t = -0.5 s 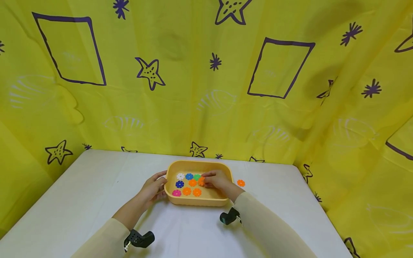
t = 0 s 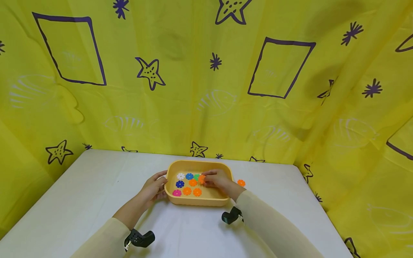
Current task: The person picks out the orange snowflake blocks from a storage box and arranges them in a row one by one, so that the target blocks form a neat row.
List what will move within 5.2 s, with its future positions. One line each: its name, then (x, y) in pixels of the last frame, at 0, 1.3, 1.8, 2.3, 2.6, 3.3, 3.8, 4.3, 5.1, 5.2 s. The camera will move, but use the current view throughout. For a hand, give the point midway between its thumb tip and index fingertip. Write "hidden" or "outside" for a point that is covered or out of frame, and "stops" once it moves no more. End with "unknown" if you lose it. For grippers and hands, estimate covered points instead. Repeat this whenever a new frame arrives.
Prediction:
orange snowflake block: (203, 179) (206, 178) (209, 178) (213, 177) (215, 177) (219, 176) (223, 175) (227, 175) (232, 178) (233, 178)
right hand: (206, 178) (211, 176) (213, 176) (218, 176) (220, 176) (224, 174) (228, 174) (232, 174) (238, 177) (238, 177)

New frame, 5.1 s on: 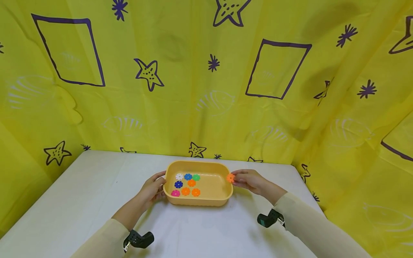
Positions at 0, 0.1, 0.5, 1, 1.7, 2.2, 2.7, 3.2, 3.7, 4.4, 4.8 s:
orange snowflake block: (230, 178) (231, 178) (234, 178) (238, 180) (244, 180) (247, 181) stops
right hand: (236, 177) (236, 177) (239, 177) (243, 178) (250, 179) (252, 180) (254, 181) (254, 181) (254, 181) stops

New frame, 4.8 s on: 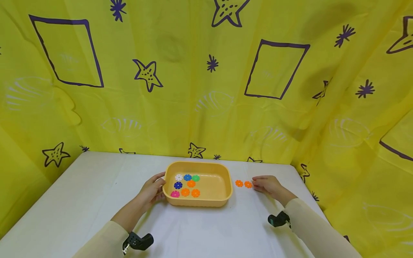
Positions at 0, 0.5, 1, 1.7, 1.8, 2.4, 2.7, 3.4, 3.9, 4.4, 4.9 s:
right hand: (257, 182) (249, 181) (241, 179) (231, 181) (229, 182) (221, 182) (216, 182) (208, 183) (205, 184) (201, 186) (199, 187)

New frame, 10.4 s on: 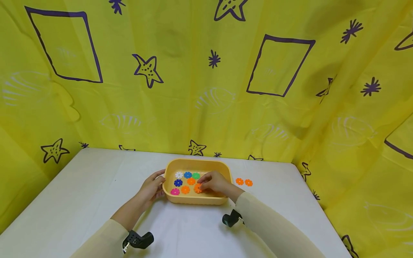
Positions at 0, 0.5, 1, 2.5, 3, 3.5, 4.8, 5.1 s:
orange snowflake block: (198, 188) (200, 186) (203, 185) (210, 181) (214, 179) (221, 176) (238, 174) (243, 175)
right hand: (201, 186) (204, 185) (206, 184) (214, 179) (218, 177) (224, 174) (242, 173) (246, 174)

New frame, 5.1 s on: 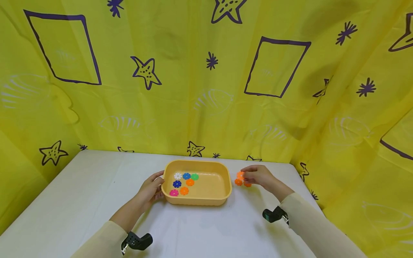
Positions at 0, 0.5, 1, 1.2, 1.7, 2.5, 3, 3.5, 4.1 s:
orange snowflake block: (241, 176) (248, 178) (254, 178) (256, 180) (257, 182) (255, 183) stops
right hand: (245, 174) (252, 177) (259, 177) (261, 179) (261, 181) (260, 183) (262, 183) (264, 183) (257, 180)

